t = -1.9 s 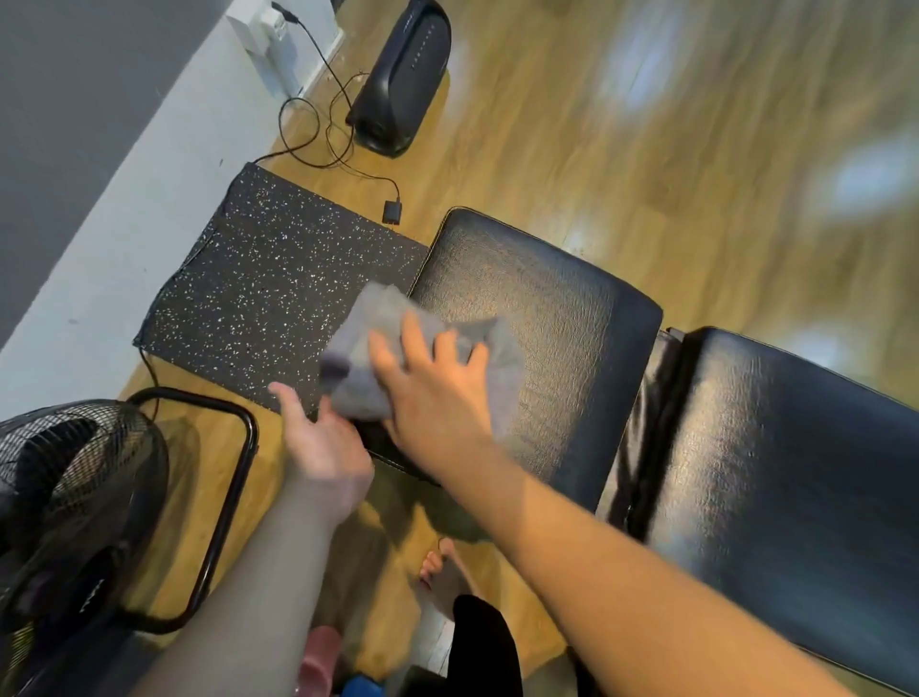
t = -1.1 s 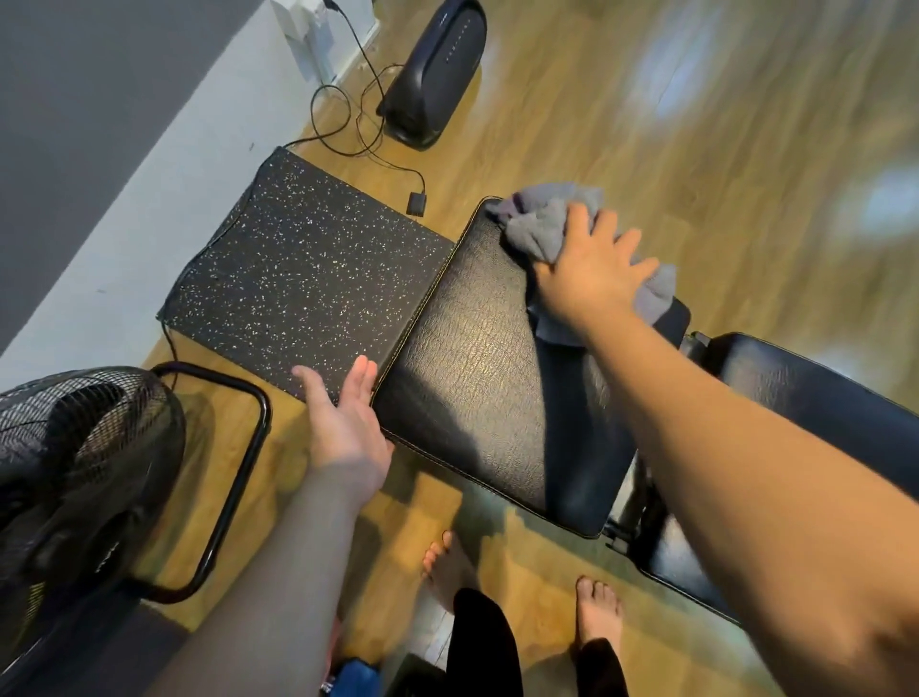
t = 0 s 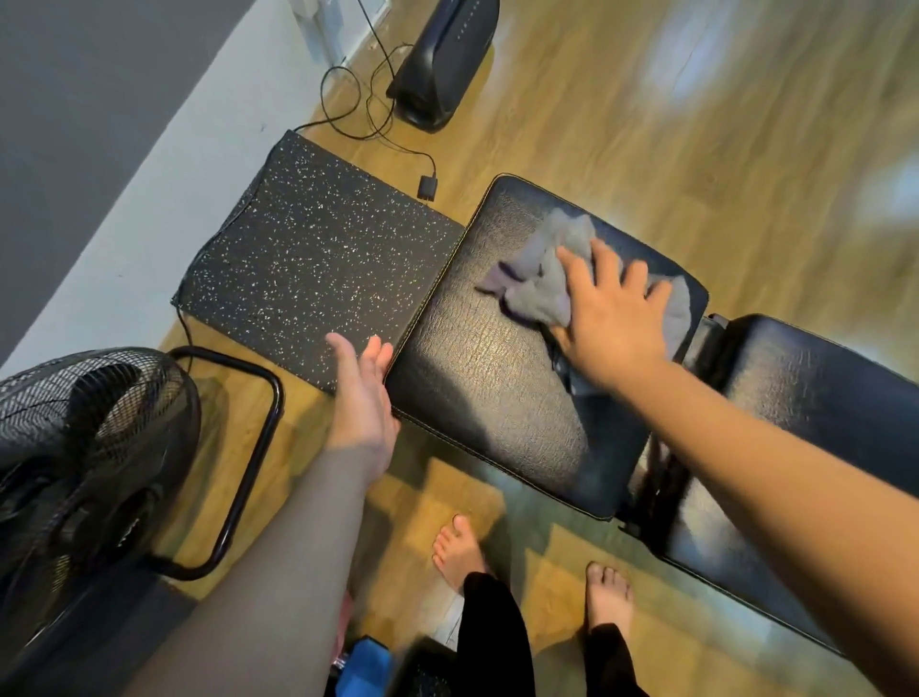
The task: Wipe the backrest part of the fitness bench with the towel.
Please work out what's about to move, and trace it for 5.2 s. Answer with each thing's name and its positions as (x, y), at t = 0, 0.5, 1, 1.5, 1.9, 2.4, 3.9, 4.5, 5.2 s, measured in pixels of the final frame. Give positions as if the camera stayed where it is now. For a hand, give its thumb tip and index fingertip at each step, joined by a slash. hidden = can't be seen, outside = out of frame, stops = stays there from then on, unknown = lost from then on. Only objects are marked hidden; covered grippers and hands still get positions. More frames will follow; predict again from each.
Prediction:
gray towel: (582, 292) (453, 328) (596, 400) (563, 229) (491, 406) (565, 253) (461, 358) (421, 348) (593, 339)
left hand: (336, 332)/(386, 334) (323, 335)/(386, 325) (329, 333)/(379, 332) (346, 336)/(375, 332) (332, 333)/(380, 331) (355, 331)/(399, 334) (338, 324)/(417, 339) (272, 383)/(366, 369) (359, 394)/(394, 401)
right hand: (550, 325)/(571, 258) (432, 367)/(425, 311) (600, 449)/(572, 377) (515, 244)/(544, 180) (477, 435)/(458, 390) (543, 280)/(550, 213) (443, 380)/(429, 334) (399, 359)/(381, 335) (561, 384)/(582, 315)

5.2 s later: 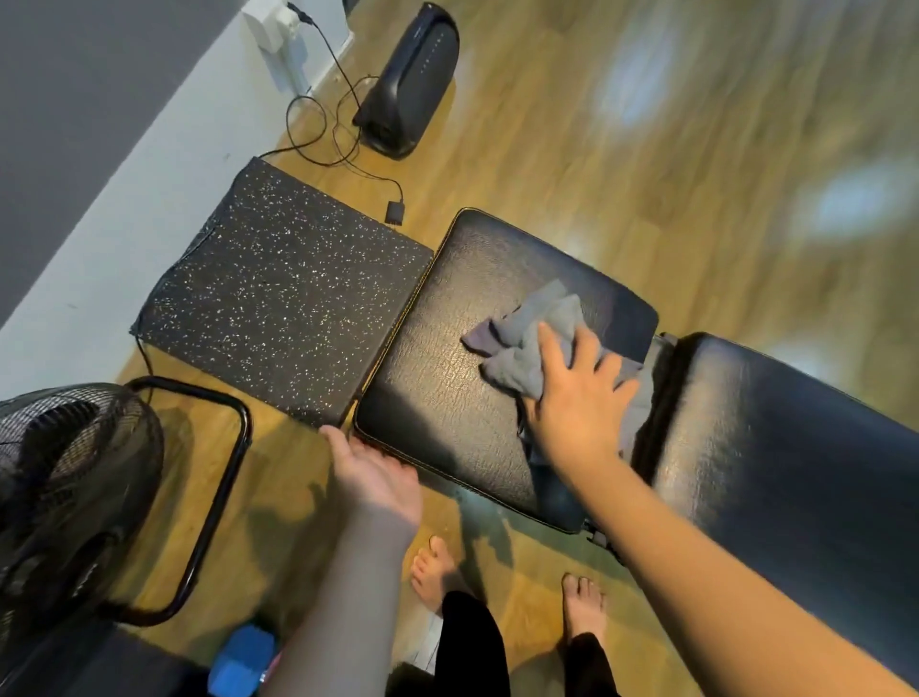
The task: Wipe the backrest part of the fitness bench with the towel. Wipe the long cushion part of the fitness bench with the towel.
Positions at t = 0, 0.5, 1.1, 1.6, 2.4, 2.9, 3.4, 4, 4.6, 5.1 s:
gray towel: (557, 362) (561, 480) (725, 569) (793, 376) (831, 447) (814, 583) (874, 447) (862, 644) outside (910, 634)
left hand: (333, 424)/(367, 428) (493, 436)/(456, 390) (598, 500)/(592, 427) (691, 525)/(651, 498) (731, 530)/(718, 537) (720, 536)/(756, 547) (744, 548)/(752, 546) (784, 539)/(765, 525) (797, 577)/(781, 479) (795, 579)/(783, 479)
right hand: (529, 406)/(546, 340) (551, 513)/(522, 464) (719, 597)/(681, 551) (761, 388)/(783, 340) (807, 465)/(809, 413) (789, 623)/(787, 560) (841, 459)/(877, 414) (855, 673)/(819, 614) (892, 487)/outside (890, 652)/(874, 596)

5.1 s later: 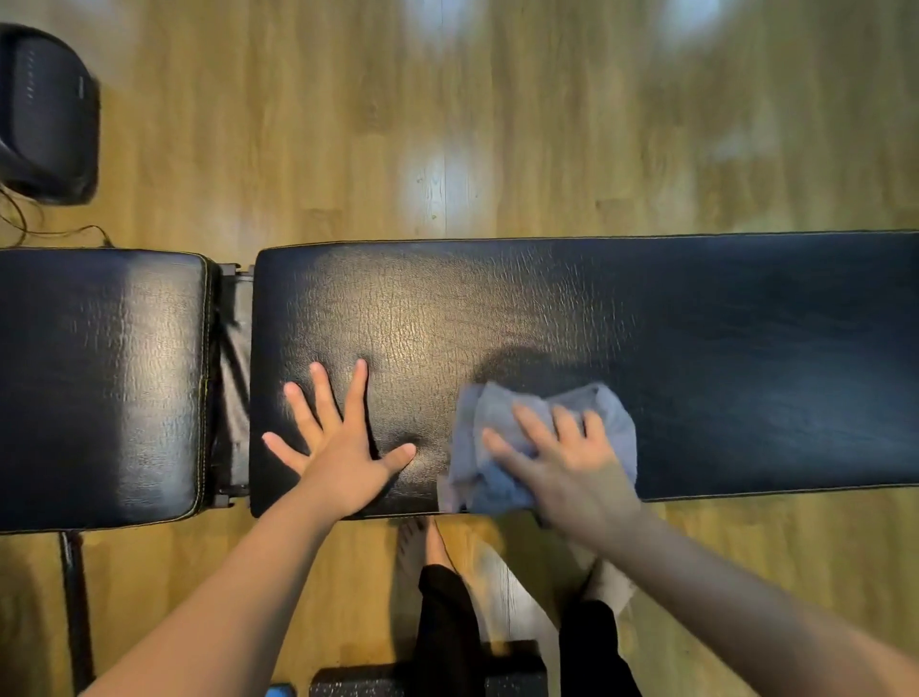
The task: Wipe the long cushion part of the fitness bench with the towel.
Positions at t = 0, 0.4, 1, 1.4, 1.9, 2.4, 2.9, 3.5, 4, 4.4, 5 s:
gray towel: (537, 446) (544, 273) (612, 421) (623, 282) (654, 425) (650, 319) (689, 358) (670, 469) (699, 273) (703, 440) (772, 272)
left hand: (417, 449)/(361, 361) (415, 449)/(363, 362) (513, 418)/(458, 365) (511, 412)/(460, 365) (512, 411)/(460, 363) (511, 413)/(459, 366) (513, 413)/(461, 365) (515, 412)/(462, 365) (514, 412)/(461, 365) (507, 410)/(460, 363) (657, 414)/(601, 370)
right hand: (527, 471)/(494, 427) (517, 293)/(526, 237) (590, 443)/(579, 384) (593, 299)/(609, 242) (642, 449)/(613, 406) (627, 345)/(624, 288) (685, 393)/(655, 338) (668, 499)/(634, 454) (675, 296)/(681, 237) (695, 482)/(672, 424) (743, 295)/(760, 237)

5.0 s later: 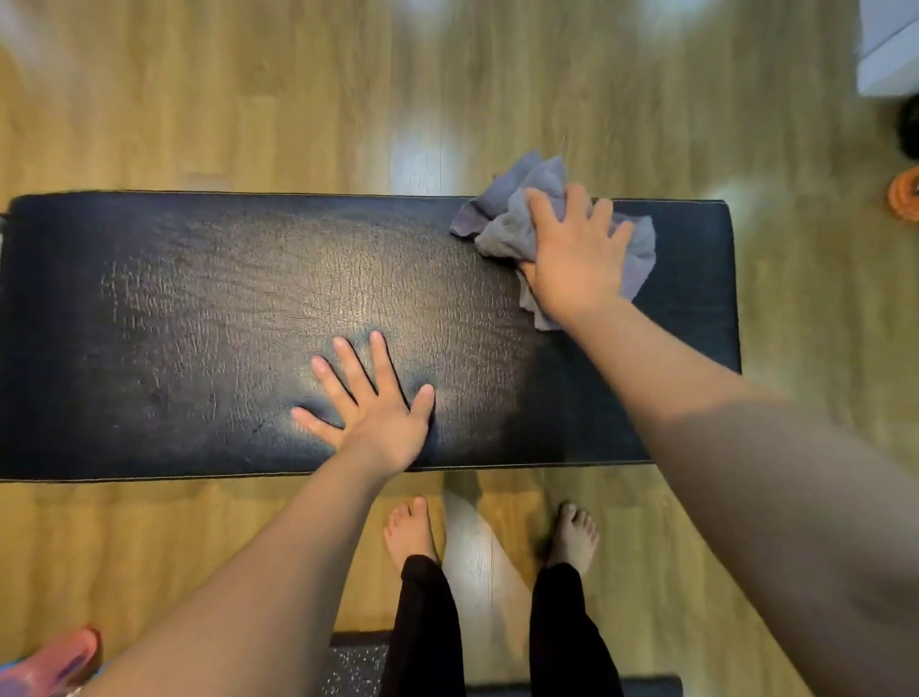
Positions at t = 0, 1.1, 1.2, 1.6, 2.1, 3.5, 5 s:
gray towel: (551, 237) (587, 361) (594, 408) (648, 306) (659, 373) (672, 333) (702, 365)
left hand: (425, 381)/(371, 334) (428, 381)/(372, 335) (429, 382)/(373, 336) (575, 408)/(513, 335) (588, 409)/(516, 332) (576, 403)/(513, 330) (658, 506)/(618, 459)
right hand: (526, 261)/(538, 199) (567, 393)/(561, 335) (584, 440)/(565, 391) (642, 336)/(625, 282) (646, 408)/(639, 352) (690, 352)/(640, 346) (736, 375)/(698, 405)

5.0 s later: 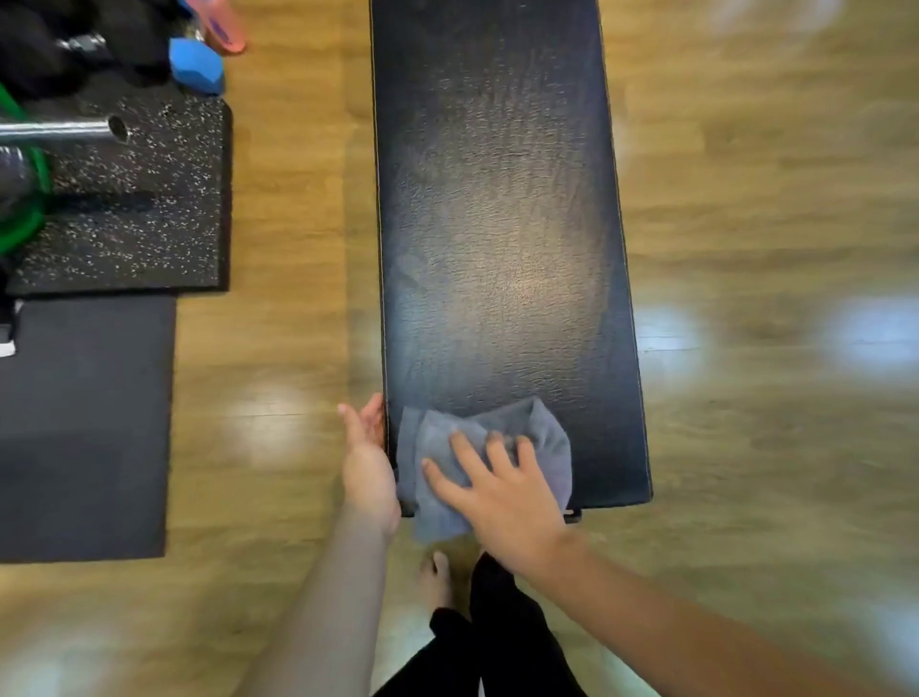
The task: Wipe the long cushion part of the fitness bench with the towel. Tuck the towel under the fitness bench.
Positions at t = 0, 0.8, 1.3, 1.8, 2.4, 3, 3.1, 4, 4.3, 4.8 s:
gray towel: (481, 463) (478, 445) (573, 313) (612, 475) (545, 640) (535, 682) (535, 656) (534, 626) (502, 537) (505, 530)
left hand: (347, 403)/(388, 391) (333, 435)/(355, 422) (376, 422)/(373, 412) (401, 421)/(380, 412) (547, 631)/(517, 580) outside/(545, 696) (518, 671)/(535, 663) (493, 651)/(488, 583) (460, 540)/(433, 525) (493, 579)/(488, 511)
right hand: (473, 495)/(441, 460) (481, 476)/(441, 437) (565, 340)/(551, 283) (607, 511)/(601, 453) (552, 666)/(525, 616) (586, 649)/(617, 553) (571, 629)/(578, 556) (587, 615)/(567, 584) (553, 533)/(558, 526) (540, 515)/(573, 510)

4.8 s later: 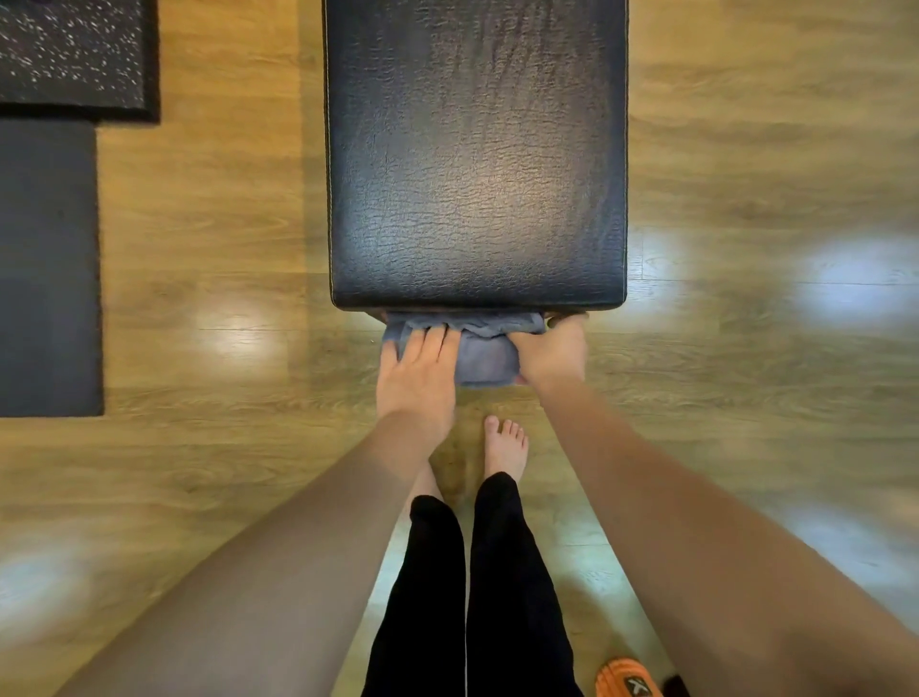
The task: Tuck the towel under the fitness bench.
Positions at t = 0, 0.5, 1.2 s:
left hand: (451, 395)/(450, 324) (458, 354)/(452, 322) (467, 364)/(449, 330)
right hand: (505, 327)/(541, 326) (483, 390)/(499, 341) (480, 355)/(489, 322)

